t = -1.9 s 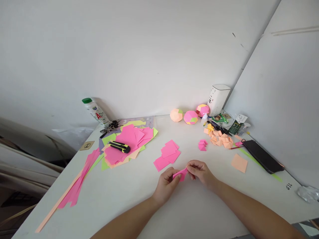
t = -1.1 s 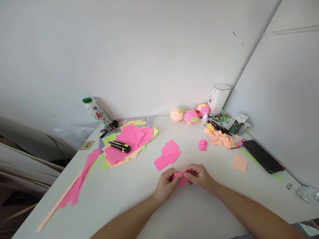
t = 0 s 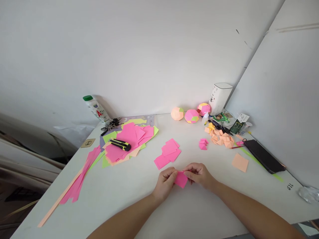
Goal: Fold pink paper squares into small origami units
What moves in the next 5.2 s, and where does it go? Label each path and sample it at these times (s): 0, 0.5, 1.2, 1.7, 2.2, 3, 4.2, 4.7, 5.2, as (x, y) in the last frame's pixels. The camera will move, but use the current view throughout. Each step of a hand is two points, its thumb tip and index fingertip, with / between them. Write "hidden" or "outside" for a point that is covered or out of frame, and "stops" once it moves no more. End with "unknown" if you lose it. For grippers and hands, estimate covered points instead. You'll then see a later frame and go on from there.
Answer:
pink origami paper square: (181, 179) (182, 181) (182, 180) (183, 179) (183, 183) (181, 176) stops
left hand: (178, 170)/(180, 181) (182, 173)/(180, 179) (177, 171)/(175, 176) (181, 172)/(179, 177) (183, 176)/(181, 179) (178, 168)/(177, 173) (180, 171)/(180, 166) (181, 173)/(182, 167) (181, 174)/(182, 167)
right hand: (185, 172)/(183, 174) (184, 175)/(182, 177) (184, 173)/(185, 176) (185, 173)/(184, 175) (186, 177)/(186, 179) (190, 163)/(192, 166) (186, 169)/(192, 177) (187, 166)/(189, 171) (186, 169)/(186, 169)

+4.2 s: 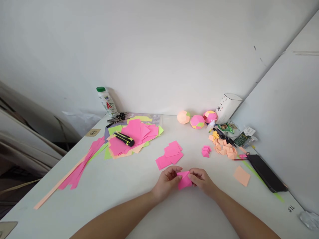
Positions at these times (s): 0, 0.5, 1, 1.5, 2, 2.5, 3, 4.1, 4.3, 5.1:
left hand: (183, 175)/(182, 171) (184, 178)/(184, 172) (184, 178)/(184, 171) (184, 178)/(184, 172) (183, 178)/(184, 173) (184, 181)/(185, 173) (184, 180)/(186, 173) (185, 182)/(186, 174) (185, 181)/(186, 174) (184, 179)/(183, 173)
right hand: (188, 175)/(193, 183) (190, 172)/(190, 176) (188, 174)/(187, 174) (187, 177)/(186, 177) (186, 178)/(184, 177) (186, 178)/(184, 176) (186, 178)/(184, 177) (185, 179)/(183, 179) stops

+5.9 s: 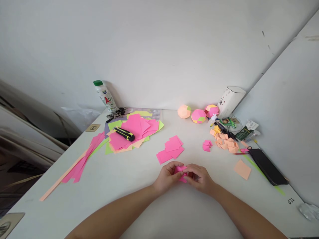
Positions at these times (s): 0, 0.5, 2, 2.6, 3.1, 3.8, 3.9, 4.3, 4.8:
pink origami paper square: (182, 173) (182, 172) (182, 171) (183, 173) (183, 174) (183, 176) (183, 176) (182, 180) (183, 177)
left hand: (184, 172)/(184, 166) (184, 171)/(183, 166) (184, 172)/(187, 170) (184, 172)/(186, 172) (184, 172)/(186, 171) (185, 173)/(184, 176) (185, 173)/(183, 177) (185, 174)/(180, 180) (178, 165)/(175, 176)
right hand: (186, 177)/(183, 175) (186, 174)/(185, 175) (187, 172)/(185, 170) (186, 171)/(184, 170) (186, 171)/(184, 173) (187, 173)/(187, 178) (187, 173)/(187, 177) (186, 176)/(188, 180) (187, 173)/(190, 177)

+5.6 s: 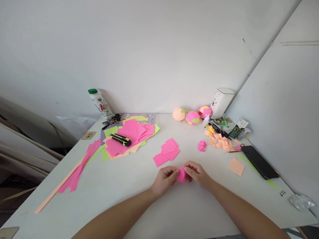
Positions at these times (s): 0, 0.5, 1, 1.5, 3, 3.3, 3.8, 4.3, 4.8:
pink origami paper square: (181, 175) (181, 168) (179, 170) (179, 171) stops
left hand: (180, 169)/(180, 177) (178, 166)/(176, 171) (178, 168)/(176, 164) (181, 172)/(178, 160) (181, 174)/(180, 165) (181, 174)/(180, 165) (180, 170)/(178, 165) (180, 170)/(178, 167) (180, 171)/(179, 173)
right hand: (185, 168)/(185, 173) (185, 168)/(182, 159) (184, 170)/(180, 162) (183, 169)/(181, 165) (184, 171)/(181, 170) (184, 171)/(180, 170) (182, 174)/(178, 169) (182, 172)/(178, 172) (182, 172)/(180, 174)

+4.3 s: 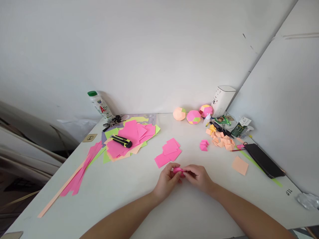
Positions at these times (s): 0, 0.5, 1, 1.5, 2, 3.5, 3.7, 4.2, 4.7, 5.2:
pink origami paper square: (179, 171) (180, 173) (180, 174) (179, 175) (179, 178) (179, 169) (180, 169) (180, 170) (181, 170) (181, 175)
left hand: (182, 171)/(180, 168) (182, 171)/(181, 174) (182, 172)/(182, 175) (184, 174)/(181, 177) (184, 176)/(178, 180) (179, 168)/(181, 177) stops
right hand: (185, 172)/(181, 173) (184, 172)/(182, 174) (184, 173)/(183, 176) (185, 175)/(185, 179) (186, 177)/(186, 182) (186, 174)/(183, 173) (185, 178)/(182, 173) (186, 175)/(181, 174) (188, 173)/(186, 177) (184, 174)/(185, 175)

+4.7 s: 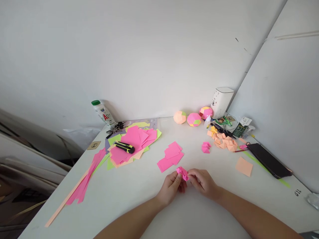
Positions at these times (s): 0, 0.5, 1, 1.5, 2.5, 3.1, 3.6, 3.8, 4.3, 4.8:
left hand: (182, 172)/(185, 182) (184, 174)/(186, 181) (184, 169)/(184, 175) (184, 167)/(182, 174) (181, 163)/(181, 169) (182, 164)/(184, 171) (182, 167)/(186, 173) (182, 167)/(186, 173) (186, 171)/(186, 176) (186, 170)/(184, 173)
right hand: (190, 177)/(189, 181) (187, 178)/(187, 178) (185, 182)/(185, 177) (182, 178)/(181, 175) (186, 172)/(179, 172) (183, 169)/(184, 172) (183, 168)/(186, 170) (183, 168)/(186, 170) (184, 168)/(186, 170) (184, 166)/(187, 169)

